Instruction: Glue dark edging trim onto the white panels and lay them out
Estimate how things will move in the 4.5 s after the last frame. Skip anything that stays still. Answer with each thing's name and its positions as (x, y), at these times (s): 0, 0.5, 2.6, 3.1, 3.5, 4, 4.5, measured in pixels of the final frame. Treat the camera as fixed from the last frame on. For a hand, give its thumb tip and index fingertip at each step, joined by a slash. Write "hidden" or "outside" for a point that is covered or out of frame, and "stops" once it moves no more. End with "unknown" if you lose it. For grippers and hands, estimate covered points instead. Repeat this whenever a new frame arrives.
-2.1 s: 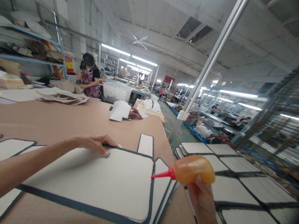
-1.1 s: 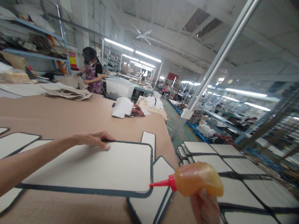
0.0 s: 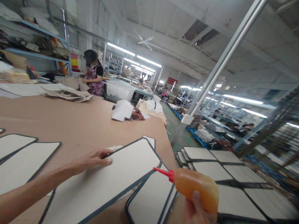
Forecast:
amber glue bottle with red nozzle: (194, 187) (182, 184) (153, 184) (149, 188) (153, 170) (157, 154) (152, 149)
long white panel with dark trim: (98, 185) (101, 184) (111, 156) (112, 148) (117, 145) (115, 168) (105, 169)
left hand: (114, 161)/(120, 161) (113, 160)/(119, 159) (109, 139)/(112, 140) (111, 136)/(110, 136) (115, 135)/(112, 135) (115, 147)/(121, 144) (103, 150)/(112, 145)
right hand: (194, 187)/(205, 185) (182, 186)/(193, 180) (151, 187)/(165, 176) (147, 193)/(162, 178) unknown

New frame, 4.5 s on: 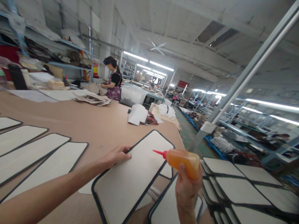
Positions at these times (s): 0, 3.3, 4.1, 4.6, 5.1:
amber glue bottle with red nozzle: (181, 161) hidden hidden outside (244, 210)
long white panel with dark trim: (133, 176) (88, 181) stops
long white panel with dark trim: (167, 205) (167, 205) (167, 205) (167, 205) (203, 214)
long white panel with dark trim: (51, 169) (50, 179) (48, 179) (75, 156) (75, 156)
left hand: (134, 157)/(139, 152) (41, 186)/(43, 175) (50, 173)/(49, 166) (166, 196)/(164, 183) (170, 193)/(172, 183)

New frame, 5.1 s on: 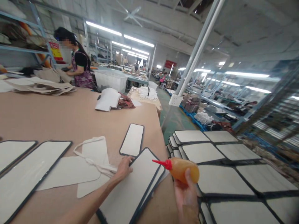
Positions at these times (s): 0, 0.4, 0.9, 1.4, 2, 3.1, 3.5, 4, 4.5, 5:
amber glue bottle with red nozzle: (183, 170) (165, 174) (151, 191) (164, 181) (157, 183) (179, 150) (155, 159) (159, 169) (169, 166) (173, 173)
long white panel with dark trim: (131, 187) (127, 183) (125, 181) (123, 184) (121, 185) hidden hidden hidden hidden hidden
left hand: (129, 170)/(133, 161) (125, 165)/(131, 158) (124, 161)/(130, 156) (128, 159)/(130, 155) (128, 159)/(129, 155) (80, 176)/(101, 168) (52, 190)/(80, 187) (49, 189)/(78, 188) (48, 180)/(79, 176) (48, 177)/(77, 177)
right hand: (187, 167)/(189, 163) (168, 170)/(173, 170) (154, 188)/(159, 187) (166, 179)/(171, 179) (159, 180)/(164, 179) (184, 153)/(186, 137) (161, 168)/(164, 137) (166, 180)/(164, 136) (170, 178)/(175, 142) (174, 181)/(185, 149)

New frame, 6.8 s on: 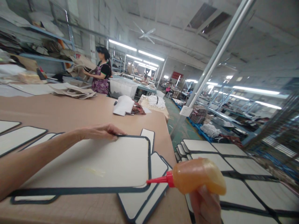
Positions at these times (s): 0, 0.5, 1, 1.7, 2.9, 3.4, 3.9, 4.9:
amber glue bottle with red nozzle: (197, 176) (200, 174) (195, 171) (186, 167) (169, 164) (165, 165) (172, 172) (176, 182)
long white panel with dark trim: hidden (90, 164) (99, 166) (99, 169) (101, 175) (104, 171) (109, 163) (116, 151)
right hand: (199, 180)/(204, 163) (202, 174)/(210, 166) (197, 170)/(205, 169) (184, 168)/(198, 165) (169, 166)/(178, 154) (165, 167)/(172, 156) (171, 177)/(180, 160) (176, 185)/(181, 176)

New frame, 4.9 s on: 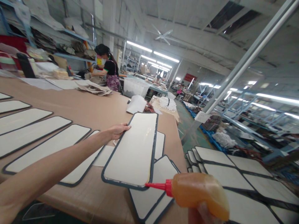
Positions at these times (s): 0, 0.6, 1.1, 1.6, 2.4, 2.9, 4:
amber glue bottle with red nozzle: (198, 193) (203, 181) (207, 172) (227, 156) (206, 166) (187, 176) (153, 166)
long white panel with dark trim: (133, 149) (136, 148) (139, 147) (129, 160) (129, 165) (128, 161) (140, 138)

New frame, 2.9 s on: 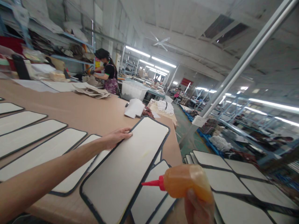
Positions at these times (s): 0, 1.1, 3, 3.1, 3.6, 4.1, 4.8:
amber glue bottle with red nozzle: (186, 182) (151, 173) (196, 187) (207, 183) (215, 173) (218, 180) (218, 186)
long white panel with dark trim: (126, 168) (138, 142) (120, 156) (118, 160) (116, 173) (118, 174) (119, 172)
left hand: (137, 135)/(136, 132) (127, 143)/(127, 143) (137, 145)/(143, 146) (136, 148)/(141, 149) (138, 155)/(143, 157) (140, 154)/(145, 154) (138, 149)/(143, 154)
right hand: (189, 185)/(198, 167) (160, 175)/(155, 169) (203, 189)/(197, 181) (215, 186)/(208, 177) (220, 175)/(218, 165) (222, 184)/(219, 168) (224, 192)/(220, 167)

